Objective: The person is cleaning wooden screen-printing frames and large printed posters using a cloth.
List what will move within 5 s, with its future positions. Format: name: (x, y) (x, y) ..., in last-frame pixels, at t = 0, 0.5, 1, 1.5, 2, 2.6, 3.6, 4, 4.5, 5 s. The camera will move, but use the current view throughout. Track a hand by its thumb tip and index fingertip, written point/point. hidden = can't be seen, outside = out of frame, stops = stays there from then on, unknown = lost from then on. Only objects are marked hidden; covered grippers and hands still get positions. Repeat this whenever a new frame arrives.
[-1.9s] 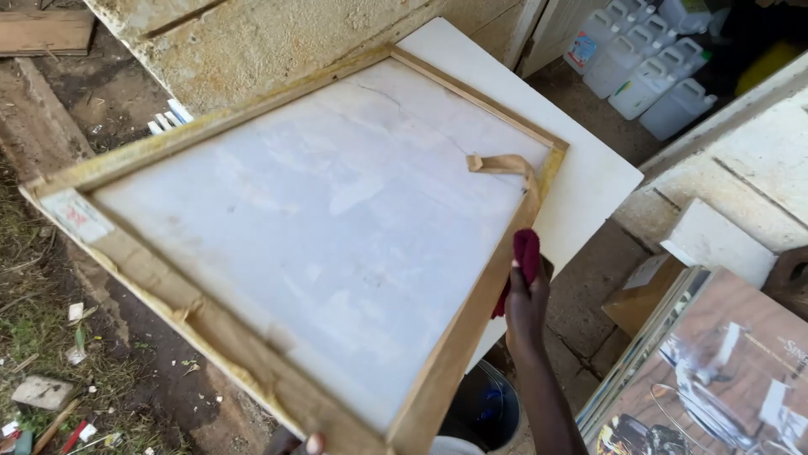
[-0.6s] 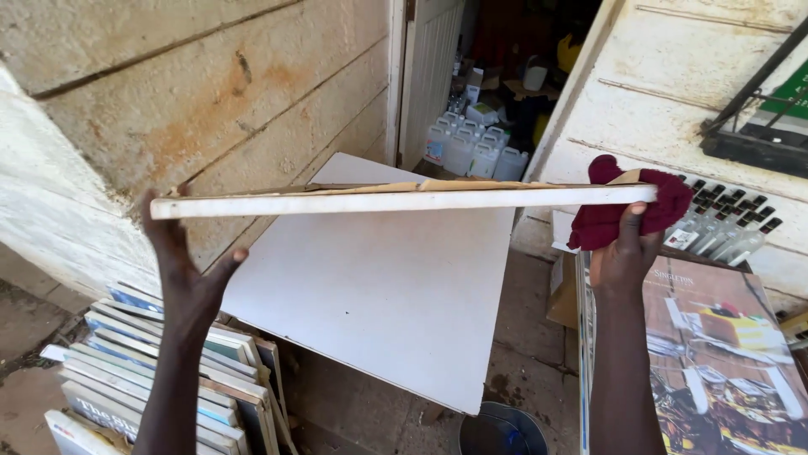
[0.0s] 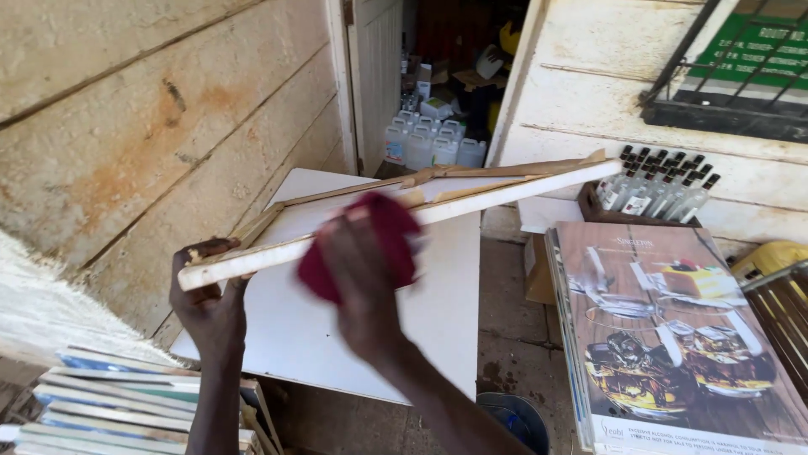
wood-framed whisky poster: (410, 198) (386, 208) (383, 217) (386, 217) (421, 208) (354, 277) (382, 265) (377, 252) (386, 272) (376, 255)
maroon cloth: (362, 246) (506, 215) (549, 213) (276, 295) (382, 261) (383, 413) (360, 312) (367, 313) (363, 310) (357, 240)
left hand: (255, 267)/(222, 250) (236, 265)/(213, 256) (238, 283)/(215, 272) (277, 280)/(254, 272) (305, 289)/(265, 277) (286, 443)/(258, 426) (333, 439)/outside (304, 320)/(287, 304) (319, 247)/(314, 242) (310, 229)/(311, 234)
right hand: (348, 276)/(319, 238) (477, 228)/(494, 193) (519, 222)/(548, 184) (257, 342)/(187, 308) (349, 303)/(343, 248) (395, 390)/(375, 370) (367, 322)/(372, 295) (354, 343)/(350, 311) (353, 332)/(351, 306) (342, 247)/(338, 232)

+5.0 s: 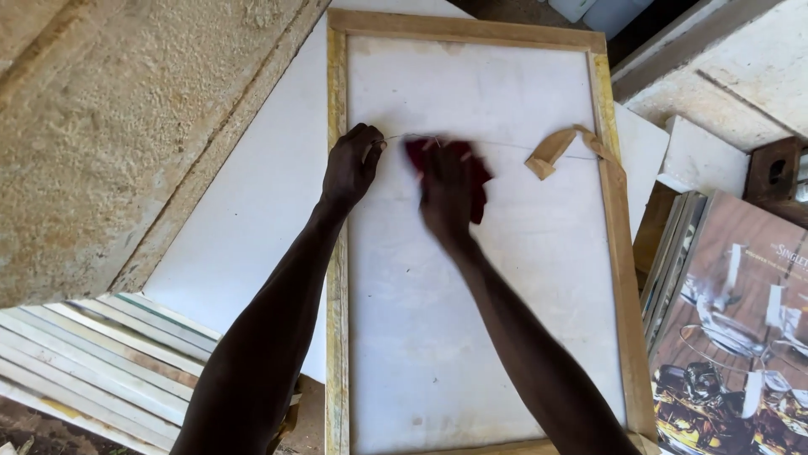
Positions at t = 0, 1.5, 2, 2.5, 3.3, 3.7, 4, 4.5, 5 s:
wood-framed whisky poster: (480, 227) (476, 228) (472, 228) (463, 226) (475, 240) (477, 245) (473, 241) (488, 259) (488, 259)
maroon cloth: (451, 174) (508, 216) (547, 270) (598, 372) (464, 414) (425, 393) (439, 327) (455, 330) outside
left hand: (384, 141)/(383, 148) (386, 139)/(382, 144) (385, 142)/(377, 147) (374, 147)/(370, 154) (366, 146)/(366, 157) (375, 148)/(371, 157) (375, 143)/(369, 155) (413, 368)/(422, 340) (469, 399)/(473, 386)
right hand: (422, 175)/(424, 149) (487, 232)/(493, 196) (527, 285)/(530, 257) (578, 388)/(597, 356) (449, 450)/(434, 414) (446, 363)/(427, 339) (537, 313)/(528, 302) (520, 322)/(521, 328) (738, 441)/(705, 427)

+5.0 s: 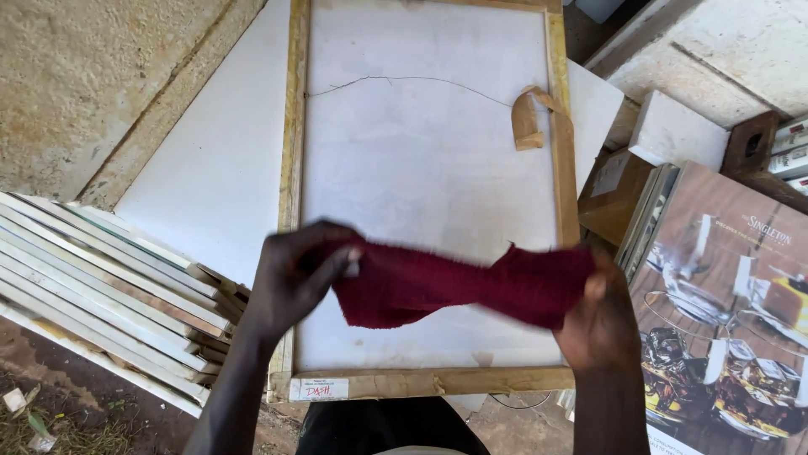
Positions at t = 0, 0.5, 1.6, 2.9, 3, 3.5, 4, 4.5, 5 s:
maroon cloth: (454, 284) (411, 202) (385, 77) (365, 102) (368, 105) (355, 48) (477, 42) (436, 32) (478, 45)
left hand: (366, 256)/(371, 247) (316, 162)/(290, 125) (320, 81)/(321, 85) (325, 91)/(322, 93) (324, 92)/(322, 92) (324, 103)/(325, 98) (325, 105)/(325, 105) (325, 104)/(324, 103) (328, 100)/(328, 98)
right hand: (588, 279)/(568, 276) (444, 174)/(460, 146) (352, 57)/(363, 28) (349, 71)/(337, 66) (337, 74)/(325, 64) (321, 33)/(321, 2) (481, 32)/(517, 27) (419, 37)/(435, 8) (452, 69)/(488, 44)

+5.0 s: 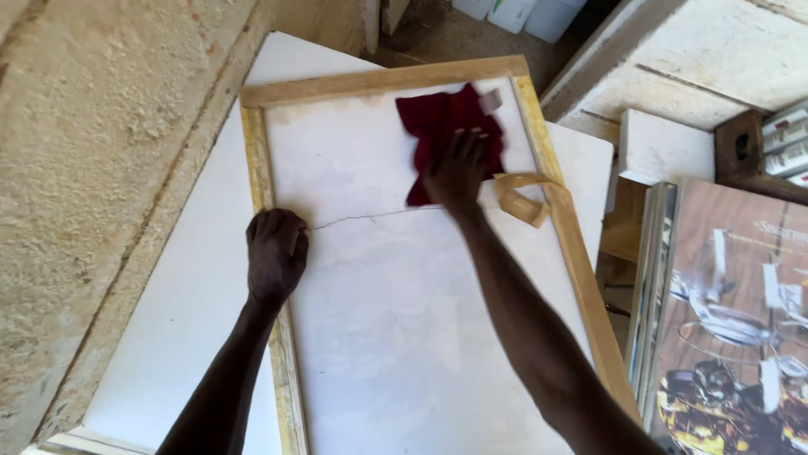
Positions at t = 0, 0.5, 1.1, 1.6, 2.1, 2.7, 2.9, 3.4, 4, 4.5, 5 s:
wood-framed whisky poster: (423, 272) (418, 276) (420, 278) (416, 277) (420, 278) (419, 276) (407, 275) (408, 286) (404, 280) (446, 327) (446, 327)
maroon cloth: (451, 139) (448, 169) (447, 166) (441, 163) (436, 177) (463, 245) (477, 199) (550, 388) (551, 363) (557, 421) (451, 442)
left hand: (304, 234)/(304, 232) (319, 240)/(302, 238) (319, 231)/(299, 243) (316, 228)/(298, 238) (316, 226)/(295, 239) (316, 228)/(294, 242) (308, 229)/(293, 243) (313, 228)/(298, 238) (304, 230)/(297, 219) (388, 390)/(369, 344) (418, 401)/(400, 357)
right hand: (427, 161)/(459, 130) (444, 186)/(468, 162) (457, 206)/(459, 184) (413, 218)/(419, 209) (449, 237)/(443, 218) (434, 226)/(454, 201) (456, 180)/(477, 152) (537, 401)/(573, 370) (538, 360)/(570, 331) (524, 426)/(563, 387) outside/(393, 449)

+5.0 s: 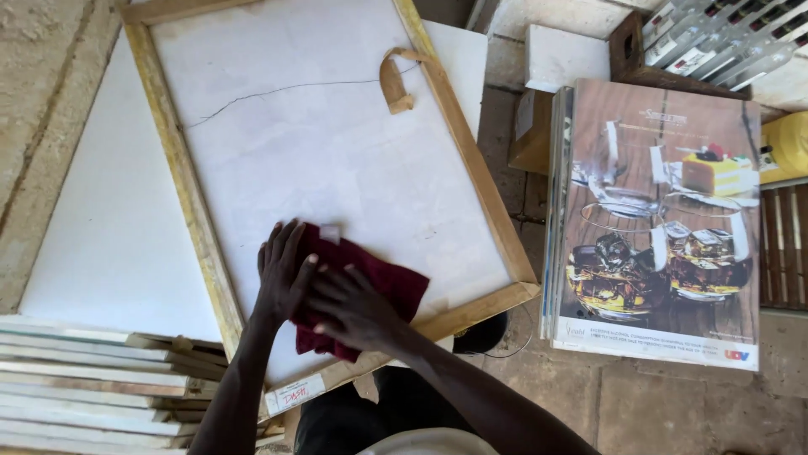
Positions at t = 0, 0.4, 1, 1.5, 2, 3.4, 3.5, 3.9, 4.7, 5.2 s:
wood-framed whisky poster: (322, 167) (322, 167) (322, 167) (322, 167) (329, 178) (328, 190) (321, 189) (304, 195) (304, 195) (322, 171)
maroon cloth: (356, 291) (377, 267) (392, 269) (338, 273) (302, 298) (362, 251) (362, 252) (336, 307) (353, 248) (336, 259)
left hand: (316, 253)/(304, 226) (321, 255)/(301, 221) (319, 253)/(301, 226) (297, 240)/(292, 225) (251, 383)/(267, 375) (246, 384)/(267, 386) (241, 390)/(247, 381) (282, 321)/(300, 304) (287, 267)/(260, 254) (266, 364)/(240, 348)
right hand: (314, 331)/(305, 302) (339, 272)/(353, 235) (379, 286)/(379, 246) (304, 318)/(283, 280) (294, 347)/(262, 332) (397, 213)/(373, 198) (397, 218)/(370, 205) (382, 268)/(357, 255) (439, 231)/(455, 193) (313, 246)/(328, 216)

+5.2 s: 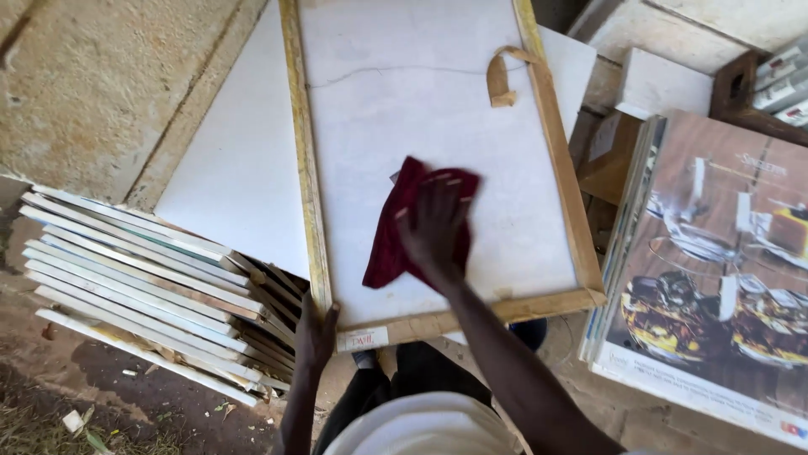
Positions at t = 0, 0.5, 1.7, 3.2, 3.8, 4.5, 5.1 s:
wood-framed whisky poster: (432, 142) (433, 142) (418, 151) (445, 143) (698, 131) outside (746, 241)
maroon cloth: (423, 224) (485, 164) (397, 277) (452, 391) outside outside (694, 426)
left hand: (338, 304)/(315, 286) (333, 305)/(319, 309) (335, 296)/(320, 294) (402, 339)/(373, 223) (498, 300)/(512, 296) (547, 270)/(536, 293) (601, 271)/(591, 280)
right hand: (402, 209)/(421, 185) (498, 159)/(521, 137) (387, 307)/(389, 298) (488, 314)/(494, 292) outside outside (781, 438)/(754, 429)

